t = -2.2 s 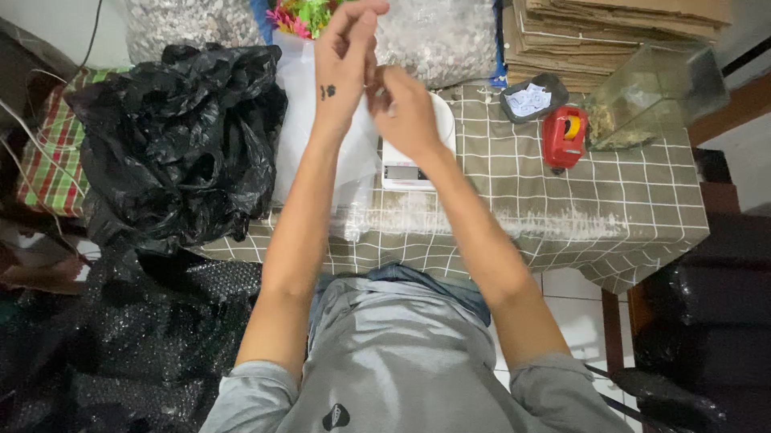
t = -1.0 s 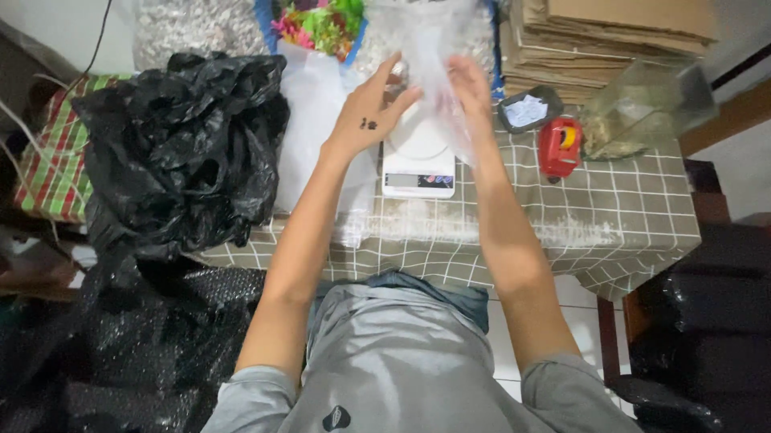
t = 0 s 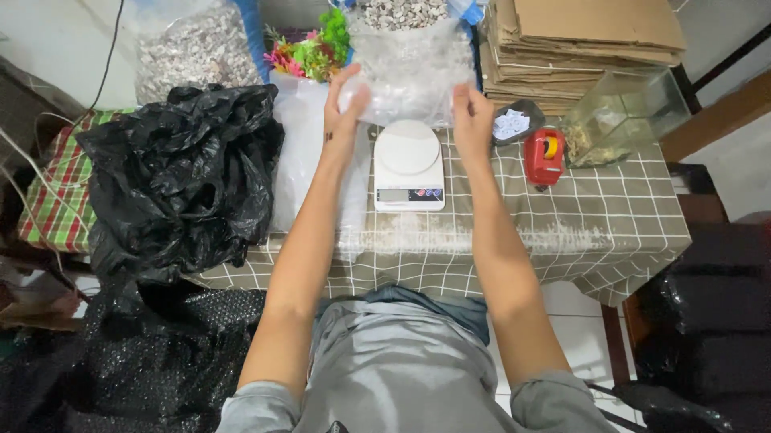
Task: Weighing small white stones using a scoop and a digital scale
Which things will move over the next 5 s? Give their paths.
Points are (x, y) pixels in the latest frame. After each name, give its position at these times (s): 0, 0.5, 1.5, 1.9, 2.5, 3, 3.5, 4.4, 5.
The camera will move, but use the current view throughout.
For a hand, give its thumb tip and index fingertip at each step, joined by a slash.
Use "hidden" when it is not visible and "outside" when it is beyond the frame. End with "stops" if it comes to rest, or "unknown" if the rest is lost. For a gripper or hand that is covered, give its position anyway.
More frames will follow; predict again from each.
small clear plastic bag: (404, 84) (409, 84) (424, 65) (409, 68) (394, 77) (400, 101) (411, 102) (404, 127) (396, 112)
left hand: (366, 89)/(359, 68) (357, 91)/(346, 63) (355, 85)/(319, 60) (413, 118)/(414, 100) (379, 100)/(382, 96) (393, 100)/(395, 104) (400, 124)/(393, 89) (404, 119)/(409, 100) (381, 112)/(384, 88)
right hand: (460, 85)/(459, 113) (458, 91)/(464, 86) (482, 86)/(479, 84) (427, 104)/(425, 108) (412, 110)/(417, 108) (424, 99)/(421, 105) (433, 93)/(431, 99) (417, 104)/(411, 111) (392, 131)/(405, 97)

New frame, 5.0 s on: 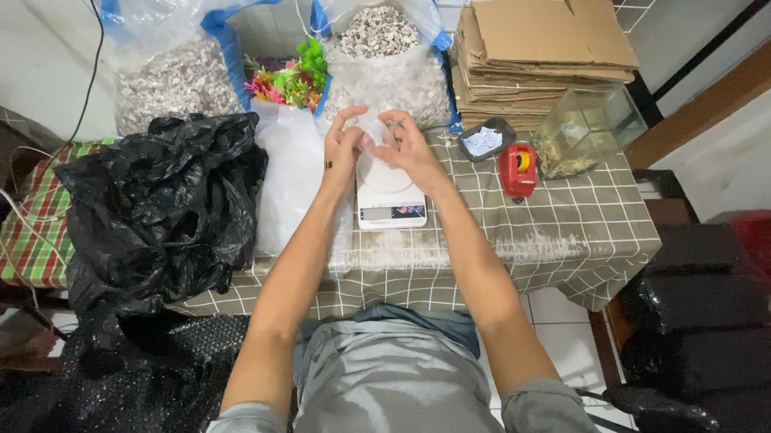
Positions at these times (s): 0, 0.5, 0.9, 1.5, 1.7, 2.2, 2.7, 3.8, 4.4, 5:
small clear plastic bag: (373, 132) (384, 135) (381, 136) (382, 132) (374, 138) (383, 138) (383, 134) (382, 140) (388, 141) (396, 128)
left hand: (360, 132)/(362, 110) (367, 135)/(368, 116) (369, 136)/(373, 112) (371, 142)/(372, 109) (357, 132)/(355, 103) (382, 152)/(384, 111) (371, 137)/(372, 110) (377, 132)/(368, 105) (384, 141)/(380, 119) (385, 136)/(385, 103)
right hand: (371, 150)/(381, 118) (396, 126)/(397, 115) (379, 139)/(391, 112) (393, 130)/(400, 110) (384, 144)/(385, 122) (390, 130)/(402, 113) (385, 138)/(394, 114) (402, 140)/(401, 131) (402, 134)/(414, 136) (402, 133)/(415, 125)

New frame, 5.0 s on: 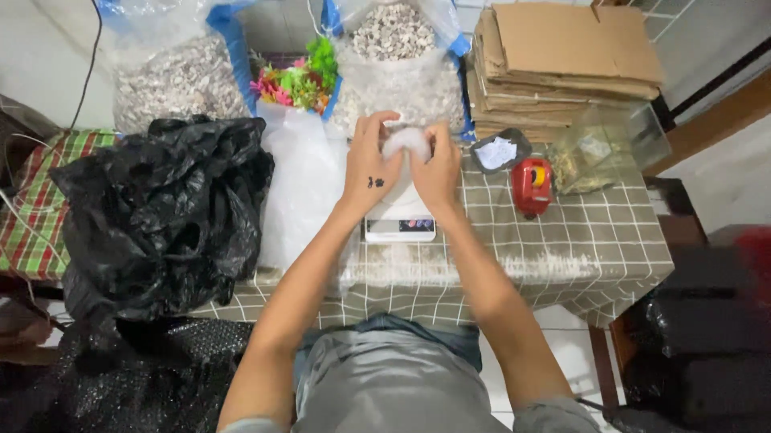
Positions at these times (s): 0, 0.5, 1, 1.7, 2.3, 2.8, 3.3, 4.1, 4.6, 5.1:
small clear plastic bag: (407, 143) (353, 60) (355, 44) (365, 67) (375, 80) (375, 83) (376, 82) (376, 78) (365, 46) (358, 24)
pale pink plastic scoop: hidden outside outside outside outside outside outside outside (433, 57) (444, 20)
left hand: (396, 152)/(397, 118) (350, 62)/(342, 54) (348, 34)/(349, 32) (356, 56)/(357, 55) (368, 78)/(375, 60) (365, 82)/(373, 62) (367, 81)/(375, 62) (365, 77)/(374, 58) (359, 34)/(356, 29) (346, 10)/(334, 20)
right hand: (413, 148)/(427, 141) (412, 28)/(413, 17) outside outside outside outside outside outside (465, 5)/(451, 17) outside/(460, 13)

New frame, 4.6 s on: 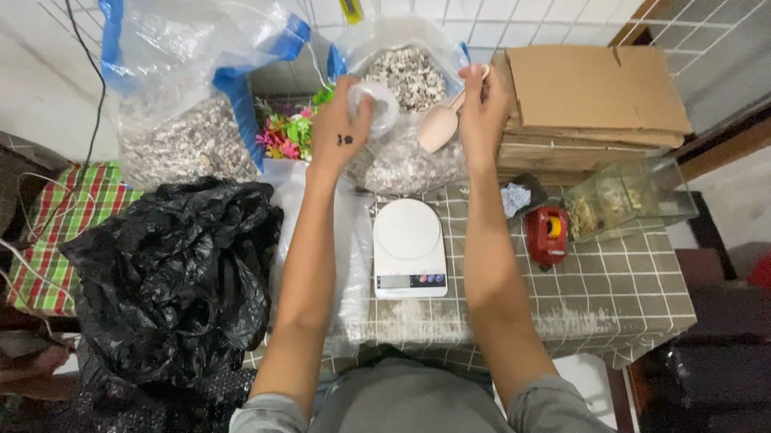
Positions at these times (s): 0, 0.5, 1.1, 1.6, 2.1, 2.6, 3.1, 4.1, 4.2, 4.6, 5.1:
small clear plastic bag: (373, 108) (366, 90) (373, 89) (375, 85) (382, 95) (378, 90) (362, 94) (370, 99) stops
pale pink plastic scoop: (445, 120) (456, 89) (429, 93) (447, 87) (420, 81) (414, 75) (433, 84) (421, 91) (423, 89) (430, 87) (440, 82)
left hand: (368, 99)/(364, 91) (353, 80)/(341, 86) (356, 77)/(348, 78) (360, 82)/(354, 85) (375, 81)/(377, 85) (361, 81)/(356, 80) (343, 90)/(341, 84) (356, 100)/(363, 79) stops
right hand: (478, 71)/(463, 78) (474, 67)/(473, 79) (454, 85)/(451, 89) (484, 74)/(481, 84) (457, 66)/(453, 72) (430, 73)/(431, 67) (453, 72)/(452, 85) (432, 86)/(437, 90) (436, 86)/(438, 92) (461, 74)/(447, 86) (479, 75)/(461, 82)

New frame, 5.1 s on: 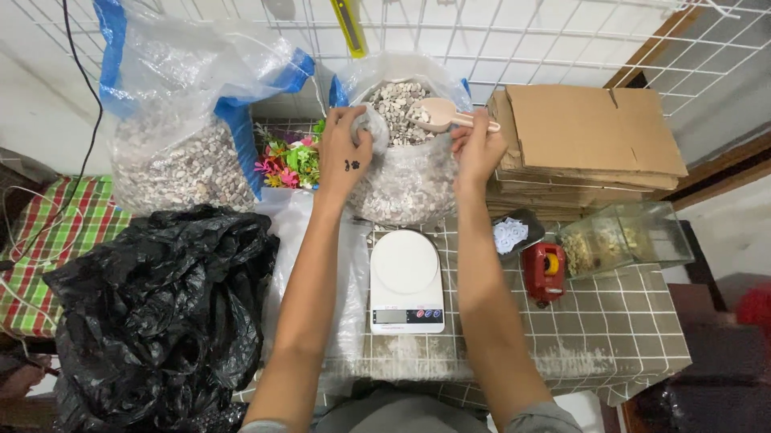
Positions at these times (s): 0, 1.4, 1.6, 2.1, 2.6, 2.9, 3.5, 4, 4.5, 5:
pale pink plastic scoop: (442, 115) (395, 118) (394, 113) (433, 117) (420, 124) (424, 119) (439, 109) (410, 117) (396, 119) (390, 114)
left hand: (357, 130)/(364, 109) (375, 129)/(372, 103) (370, 129)/(367, 104) (372, 131)/(369, 104) (373, 130)/(371, 105) (371, 130)/(370, 105) (370, 128)/(370, 106) (373, 132)/(371, 104) stops
right hand: (481, 110)/(463, 115) (400, 119)/(399, 122) (402, 120)/(400, 120) (452, 108)/(447, 121) (423, 123)/(417, 123) (455, 116)/(438, 117) (474, 110)/(457, 113) (440, 109)/(426, 117) (412, 119)/(404, 125) (387, 127)/(388, 121)

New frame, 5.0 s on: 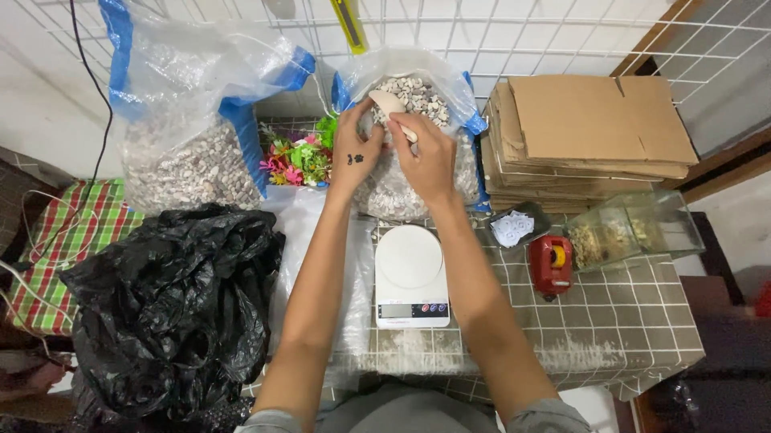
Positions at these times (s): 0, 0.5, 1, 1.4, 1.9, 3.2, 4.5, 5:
pale pink plastic scoop: (390, 108) (436, 102) (439, 102) (422, 116) (426, 118) (402, 102) (412, 96) hidden
left hand: (380, 127)/(374, 99) (370, 128)/(372, 96) (355, 132)/(366, 116) (359, 137)/(370, 119) (365, 130)/(373, 104) (374, 118)/(376, 91) (366, 114)/(378, 94) (375, 119)/(383, 108)
right hand: (388, 121)/(389, 116) (466, 97)/(454, 97) (447, 111)/(456, 104) (428, 121)/(432, 120) (445, 112)/(444, 119) (418, 95)/(412, 95) (405, 113)/(405, 105) (404, 108)/(401, 101)

